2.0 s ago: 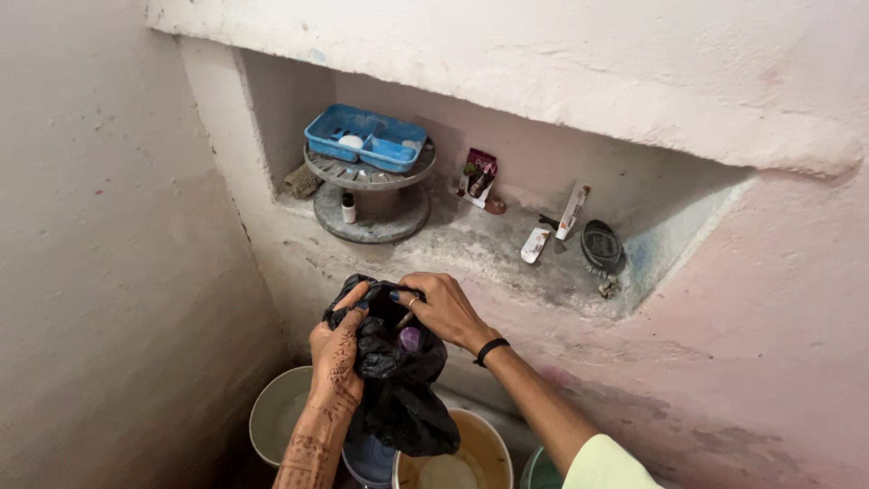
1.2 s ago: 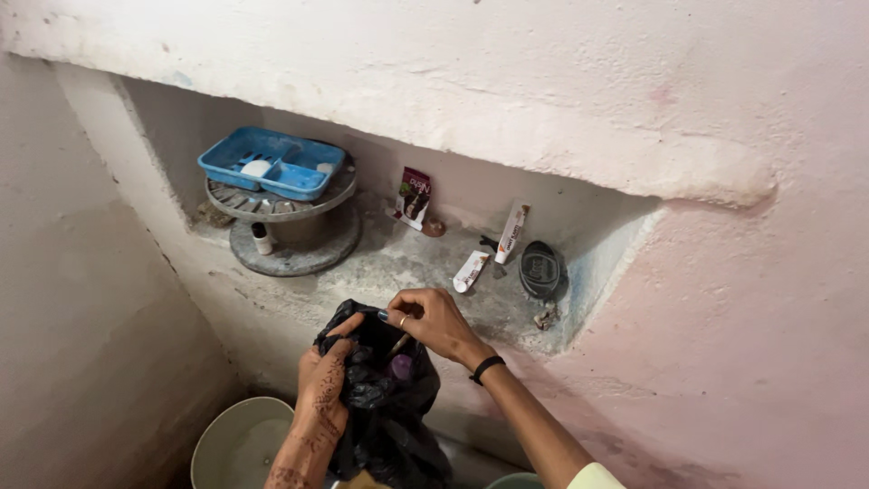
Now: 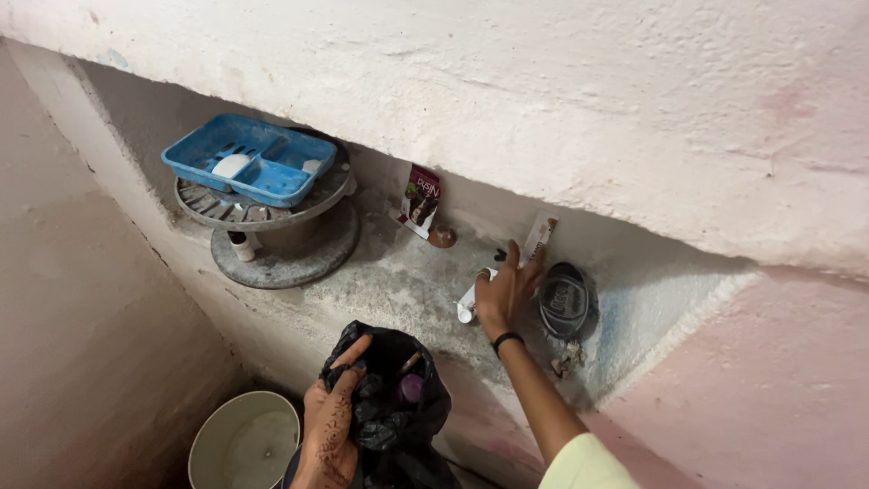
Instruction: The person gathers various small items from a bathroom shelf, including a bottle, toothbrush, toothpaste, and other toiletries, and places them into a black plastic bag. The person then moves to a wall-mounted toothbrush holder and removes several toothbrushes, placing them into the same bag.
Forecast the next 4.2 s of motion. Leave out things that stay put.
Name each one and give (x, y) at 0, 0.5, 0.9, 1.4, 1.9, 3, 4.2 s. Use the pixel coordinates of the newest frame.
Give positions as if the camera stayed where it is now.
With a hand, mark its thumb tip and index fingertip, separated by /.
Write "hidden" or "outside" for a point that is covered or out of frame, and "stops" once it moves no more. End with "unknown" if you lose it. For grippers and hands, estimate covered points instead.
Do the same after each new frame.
black plastic bag: (388, 410) (385, 405) (382, 406) (381, 411) (373, 414) (396, 434) (409, 437)
small dark hair clip: (500, 254) hidden hidden hidden (452, 255) (474, 252) (474, 252)
dark oval scrub brush: (565, 302) (565, 302) (565, 302) (565, 302) (565, 302) (565, 289) (513, 302)
left hand: (359, 360)/(371, 339) (357, 366)/(366, 340) (353, 366)/(364, 343) (346, 366)/(356, 338) (337, 366)/(346, 337) (361, 378)/(370, 347) (374, 375)/(386, 349)
right hand: (486, 273)/(513, 243) (446, 258)/(487, 239) (445, 261)/(450, 242) (469, 249)/(462, 247) (470, 252)/(465, 242) (533, 306)/(568, 273) (485, 325)/(507, 294)

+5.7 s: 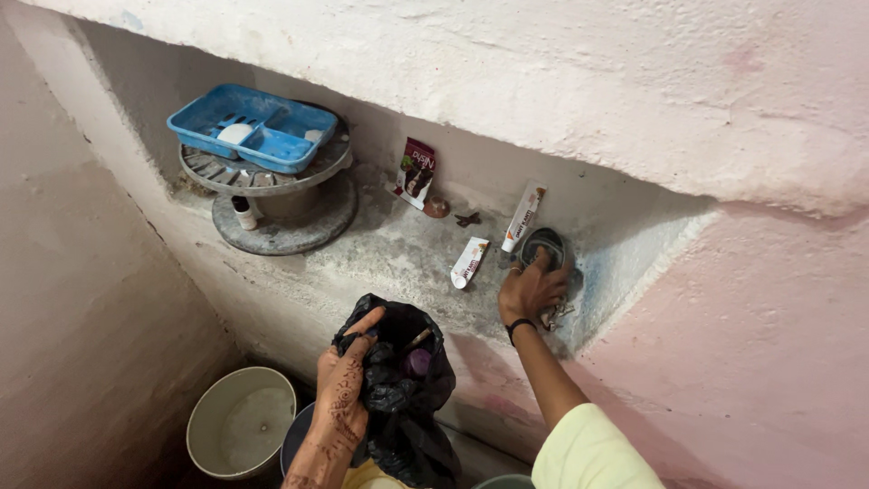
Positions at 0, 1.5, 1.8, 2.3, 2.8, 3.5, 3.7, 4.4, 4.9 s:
black plastic bag: (405, 388) (426, 415) (424, 422) (440, 409) (439, 405) (436, 411) (433, 415) (427, 410) (421, 411)
tiny whitish scrap: hidden (552, 303) (552, 303) (544, 302) (529, 306) (519, 298) (513, 294) (493, 287) (467, 287)
left hand: (372, 337)/(381, 313) (400, 353)/(410, 323) (397, 357)/(408, 330) (409, 347)/(418, 318) (408, 343)/(418, 317) (406, 349)/(414, 323) (405, 351)/(413, 324) (398, 351)/(406, 324) (395, 347)/(403, 317)
right hand: (515, 265)/(543, 248) (500, 330)/(522, 300) (511, 333)/(536, 303) (505, 326)/(532, 304) (522, 324)/(526, 302) (519, 299)/(521, 286) (517, 302)/(517, 285) (502, 290)/(494, 280) (475, 300)/(470, 284)

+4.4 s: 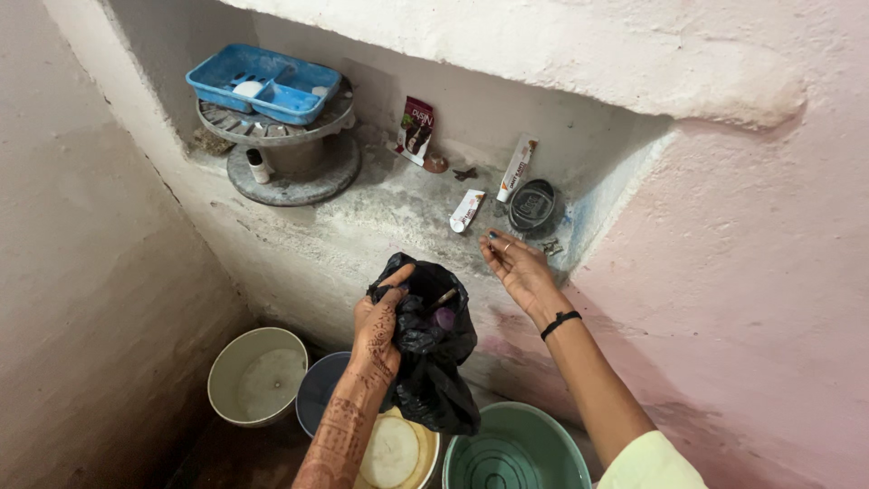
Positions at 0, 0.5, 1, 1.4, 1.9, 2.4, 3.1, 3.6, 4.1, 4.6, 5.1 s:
black plastic bag: (429, 342) (424, 343) (420, 339) (418, 337) (421, 345) (429, 347) (400, 348) (411, 334) (418, 321) (417, 324) (424, 339)
tiny whitish scrap: (489, 238) (464, 234) (432, 256) hidden hidden hidden hidden hidden hidden hidden hidden
left hand: (403, 291)/(409, 269) (400, 288)/(407, 263) (393, 287)/(399, 263) (394, 292)/(400, 262) (395, 297)/(401, 268) (391, 308)/(402, 284) (363, 307)/(368, 284) (375, 293)/(381, 270) (385, 276)/(389, 254) (384, 279)/(390, 259) (390, 293)/(398, 271)
right hand: (497, 241)/(490, 234) (471, 247)/(467, 234) (430, 260)/(441, 248) (436, 268)/(435, 265) (459, 311)/(435, 280) (474, 309)/(443, 282) (462, 297)/(451, 282) (468, 292)/(469, 270) (477, 276)/(499, 241) (480, 279)/(510, 243) (474, 291)/(500, 258)

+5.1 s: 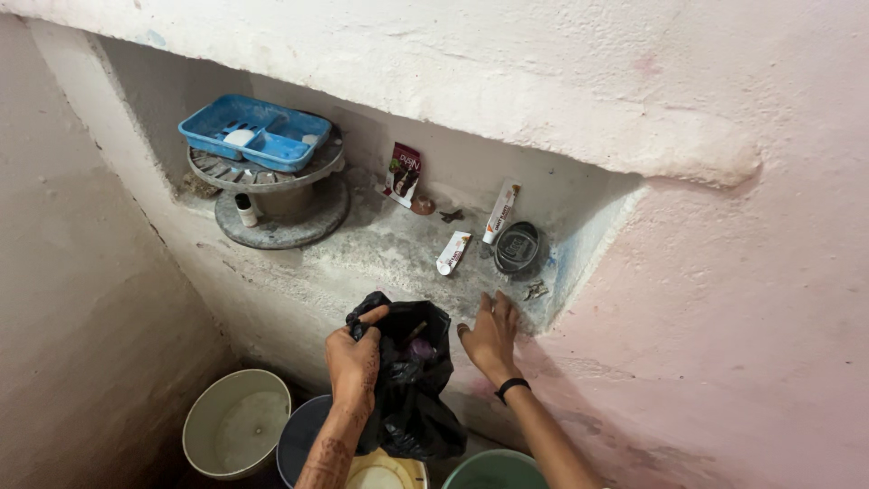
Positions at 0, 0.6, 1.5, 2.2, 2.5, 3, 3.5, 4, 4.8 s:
black plastic bag: (409, 378) (409, 378) (405, 380) (404, 385) (402, 382) (399, 383) (403, 385) (388, 375) (272, 438)
small pale metal clip: (535, 291) (533, 280) (468, 277) (474, 283) (473, 282) (476, 286) (464, 282) (398, 271) hidden
left hand: (375, 330)/(384, 309) (372, 337)/(377, 318) (367, 338)/(372, 316) (364, 342)/(367, 320) (361, 341)/(364, 320) (360, 344)/(364, 323) (370, 342)/(367, 321) (347, 331)/(345, 309) (206, 403)/(202, 378)
right hand: (461, 328)/(487, 293) (481, 315)/(514, 282) (461, 312)/(466, 282) (491, 299)/(482, 287) (488, 288)/(486, 289) (485, 295)/(486, 288) (479, 290)/(484, 283) (422, 273)/(421, 260) (247, 374)/(244, 359)

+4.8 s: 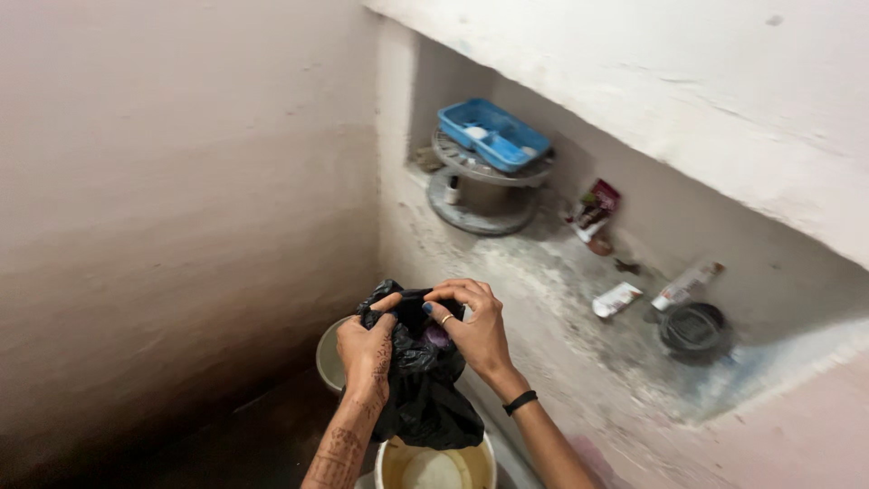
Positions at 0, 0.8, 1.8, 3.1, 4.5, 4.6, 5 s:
black plastic bag: (424, 367) (122, 429) outside outside hidden hidden hidden
left hand: (391, 315)/(393, 297) (45, 396)/(45, 365) outside unknown
right hand: (428, 309)/(430, 298) (127, 335)/(117, 326) outside unknown

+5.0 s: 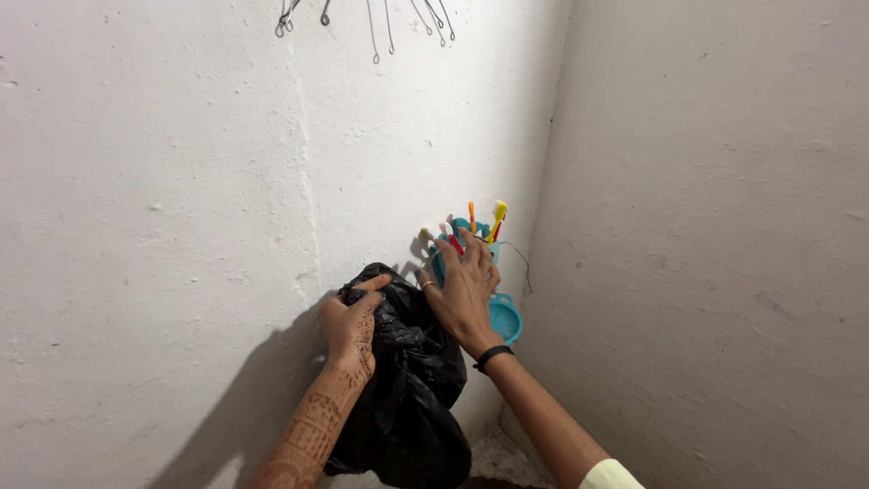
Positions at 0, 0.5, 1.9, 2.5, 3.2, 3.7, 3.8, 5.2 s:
black plastic bag: (407, 380) (419, 375) (421, 347) (398, 270) (409, 206) (412, 194) (411, 196) (410, 292)
left hand: (384, 298)/(388, 281) (395, 285)/(396, 269) (401, 270)/(404, 254) (368, 163)/(373, 145) (364, 93)/(362, 68) (361, 78)/(357, 58) (361, 76)/(356, 86) (391, 205)/(395, 195)
right hand: (421, 280)/(442, 244) (421, 275)/(442, 240) (428, 261)/(445, 227) (392, 140)/(406, 102) (366, 36)/outside (357, 11)/outside (361, 11)/outside (494, 157)/(488, 147)

